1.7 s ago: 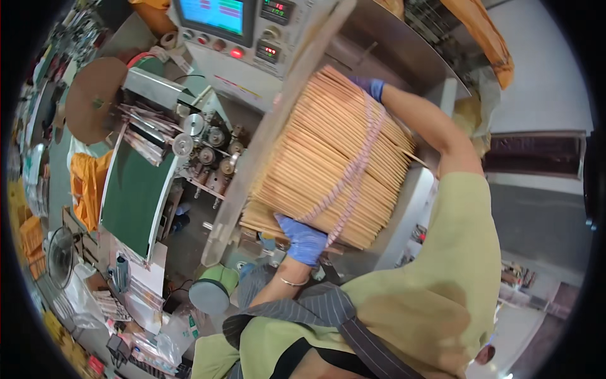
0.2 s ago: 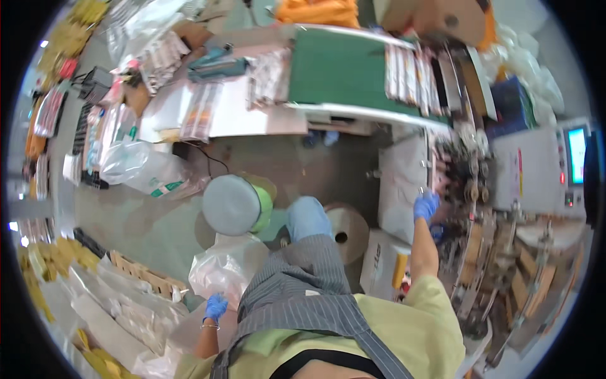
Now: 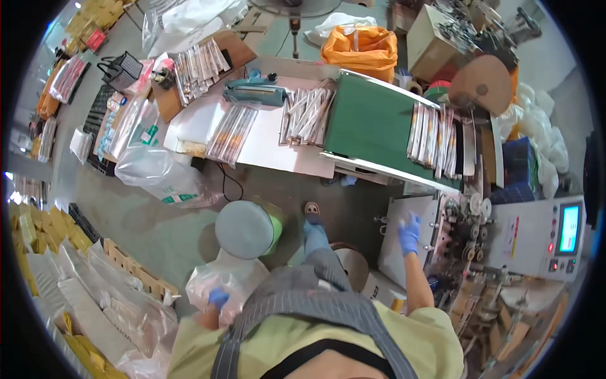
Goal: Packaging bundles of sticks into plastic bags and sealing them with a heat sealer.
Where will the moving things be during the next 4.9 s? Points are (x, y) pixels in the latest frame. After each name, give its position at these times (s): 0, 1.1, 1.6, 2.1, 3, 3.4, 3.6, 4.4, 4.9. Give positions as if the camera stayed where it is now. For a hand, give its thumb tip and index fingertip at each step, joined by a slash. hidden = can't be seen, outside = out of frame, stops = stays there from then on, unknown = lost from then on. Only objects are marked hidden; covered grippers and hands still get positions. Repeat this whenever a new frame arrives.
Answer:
bundle of paper-wrapped sticks: (306, 116) (306, 116) (314, 107) (309, 118) (294, 133) (264, 156) (267, 126) (238, 151) (233, 168)
left hand: (228, 288)/(225, 286) (258, 121)/(261, 118) (294, 119)/(291, 114) (306, 104)/(310, 105) (301, 114)/(299, 110) (265, 167)/(269, 156) (259, 148)/(266, 131) (246, 134)/(263, 132) (213, 123)/(210, 124)
right hand: (406, 218)/(413, 210) (331, 144)/(331, 147) (338, 116)/(355, 116) (306, 103)/(311, 105) (307, 117)/(314, 118) (271, 165)/(279, 159) (267, 149)/(276, 136) (252, 130)/(249, 126) (239, 140)/(238, 144)

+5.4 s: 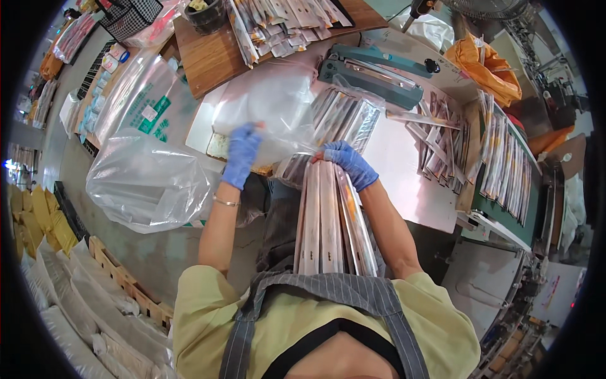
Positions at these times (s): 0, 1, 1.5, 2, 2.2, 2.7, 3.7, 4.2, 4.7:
bundle of paper-wrapped sticks: (331, 216) (324, 229) (378, 240) (415, 155) (441, 163) (425, 151) (354, 135) (354, 205) (81, 185)
small clear plastic bag: (275, 118) (274, 165) (439, 238) (434, 203) (488, 219) (498, 148) (378, 123) (340, 215) (73, 205)
sealed pack of wrapped sticks: (336, 123) (336, 123) (336, 123) (336, 123) (336, 123) (336, 123) (336, 123) (355, 225) (94, 208)
large clear plastic sack: (151, 182) (151, 182) (151, 182) (151, 182) (151, 182) (151, 182) (151, 182) (151, 182) (184, 210)
left hand: (269, 133)/(271, 138) (289, 200)/(308, 188) (362, 227)/(385, 228) (403, 121)/(410, 104) (442, 104)/(456, 100) (434, 169)/(431, 146) (354, 106)/(352, 100) (345, 210)/(330, 182) (100, 190)/(98, 179)
right hand: (324, 155)/(317, 160) (310, 164)/(302, 148) (397, 239)/(389, 218) (428, 176)/(432, 171) (471, 188)/(467, 181) (434, 120)/(441, 115) (427, 78)/(427, 75) (358, 238)/(365, 210) (112, 211)/(104, 177)

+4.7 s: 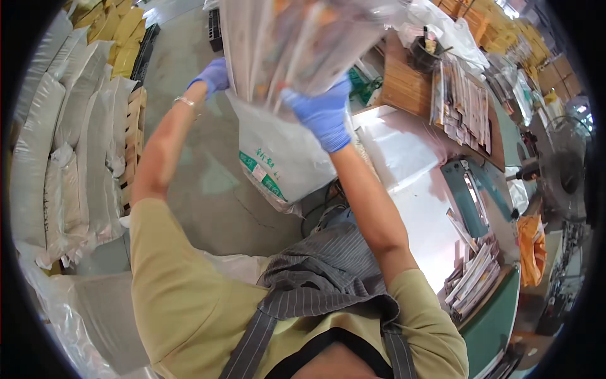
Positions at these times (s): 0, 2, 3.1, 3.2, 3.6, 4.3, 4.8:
large clear plastic sack: (279, 152) (293, 138) stops
bundle of paper-wrapped sticks: (473, 277) (471, 279) (407, 282) (409, 280) (390, 269) (393, 275) (382, 274)
small clear plastic bag: hidden hidden (435, 167) (435, 167) (431, 164) (429, 173) (456, 217)
left hand: (244, 63)/(250, 55) (441, 299)/(460, 281) (430, 260)/(427, 263) (420, 248)/(419, 249) (413, 177)/(408, 175) (400, 199)/(401, 194) (412, 223)/(430, 227)
right hand: (297, 90)/(321, 66) (452, 302)/(460, 291) (447, 264)/(439, 254) (443, 260)/(435, 251) (425, 235)/(416, 231) (431, 245)/(420, 242) (422, 237)/(415, 230)

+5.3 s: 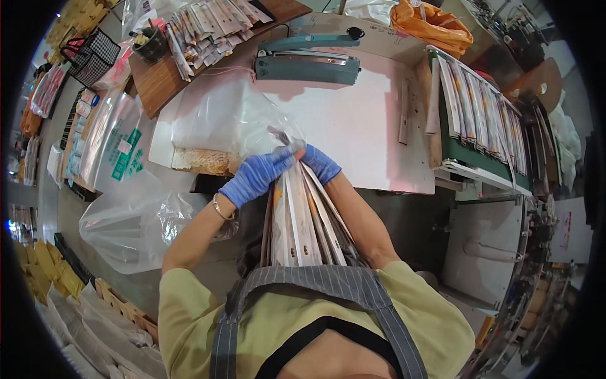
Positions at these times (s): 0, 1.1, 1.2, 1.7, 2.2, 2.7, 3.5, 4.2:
bundle of paper-wrapped sticks: (301, 210) (319, 187) (318, 191) (347, 123) (355, 105) (308, 107) (273, 123) (275, 121)
small clear plastic bag: (265, 123) (328, 158) (321, 176) (347, 124) (356, 97) (307, 104) (272, 123) (275, 121)
small clear plastic bag: hidden hidden hidden hidden hidden (217, 104) (205, 117) (236, 99)
left hand: (277, 168)/(301, 153) (284, 180)/(288, 182) (288, 211)/(284, 216) (298, 77)/(297, 75) (358, 110)/(351, 87) (297, 88)/(297, 89) (244, 115)/(241, 116) (213, 108)/(212, 106)
right hand: (288, 146)/(271, 134) (343, 194)/(345, 194) (337, 226)/(339, 225) (419, 101)/(423, 92) (367, 39)/(371, 40) (357, 42)/(356, 42) (268, 119)/(278, 106) (273, 101)/(273, 96)

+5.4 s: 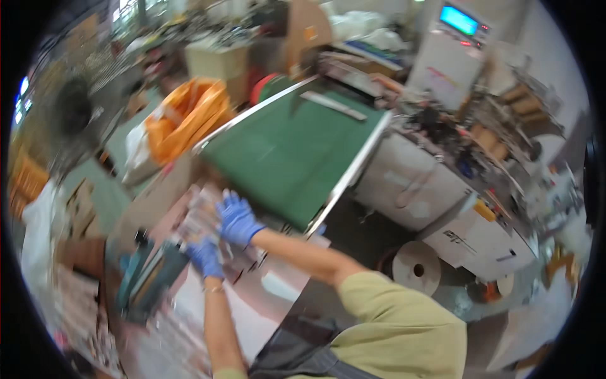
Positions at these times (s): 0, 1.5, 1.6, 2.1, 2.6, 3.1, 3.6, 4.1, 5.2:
bundle of paper-wrapped sticks: (213, 227) (271, 364) (269, 366) (272, 376) (209, 327) (188, 319) (220, 302) (202, 317) hidden
small clear plastic bag: hidden (181, 364) (181, 364) (209, 359) (219, 335) (185, 307) (213, 295) (201, 318) hidden
left hand: (217, 225)/(209, 228) (229, 349)/(229, 333) (226, 359)/(212, 353) (236, 370)/(230, 363) (192, 329)/(175, 317) (134, 295)/(131, 294) (211, 273)/(202, 264) (176, 300)/(177, 297) unknown
right hand: (238, 205)/(241, 187) (225, 339)/(213, 339) (222, 344)/(212, 344) (227, 357)/(208, 327) (257, 303)/(254, 307) (190, 240)/(186, 236) (147, 224)/(146, 218) (164, 225)/(161, 223) unknown

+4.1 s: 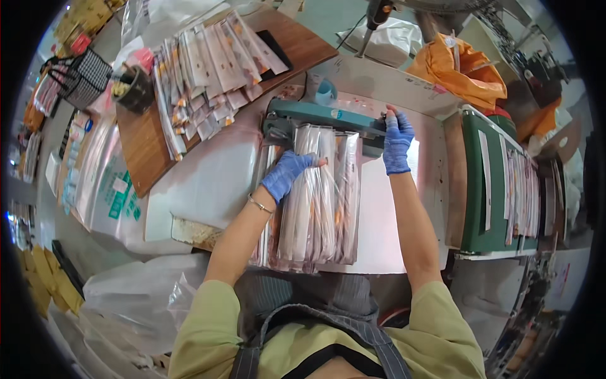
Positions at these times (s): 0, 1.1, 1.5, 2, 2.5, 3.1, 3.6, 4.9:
large clear plastic sack: (142, 308) (172, 312) (159, 293) (147, 292) stops
bundle of paper-wrapped sticks: (267, 204) (101, 273) (166, 294) (155, 299) stops
small clear plastic bag: (267, 204) (104, 261) (167, 292) hidden hidden hidden hidden hidden
bundle of paper-wrapped sticks: (320, 199) (82, 267) (165, 295) (155, 299) stops
small clear plastic bag: (320, 199) (82, 267) (164, 297) hidden hidden hidden hidden hidden
small clear plastic bag: hidden hidden (201, 203) (207, 192) (241, 181) (251, 184) (253, 206) (253, 206)
bundle of paper-wrapped sticks: (519, 189) (519, 189) (519, 189) (519, 189) (519, 189) (519, 189) (463, 184) (445, 183)
left hand: (318, 163)/(315, 160) (88, 292)/(80, 285) (121, 315)/(105, 297) (211, 198)/(212, 194) (230, 171)/(230, 169) (219, 195)/(218, 178) (393, 191)/(391, 168) (407, 222)/(397, 151)
right hand: (389, 113)/(387, 108) (136, 297)/(122, 288) (191, 296)/(176, 280) (260, 263)/(250, 256) (272, 184)/(277, 189) (303, 187)/(313, 186) (513, 191)/(516, 190) (424, 224)/(427, 183)

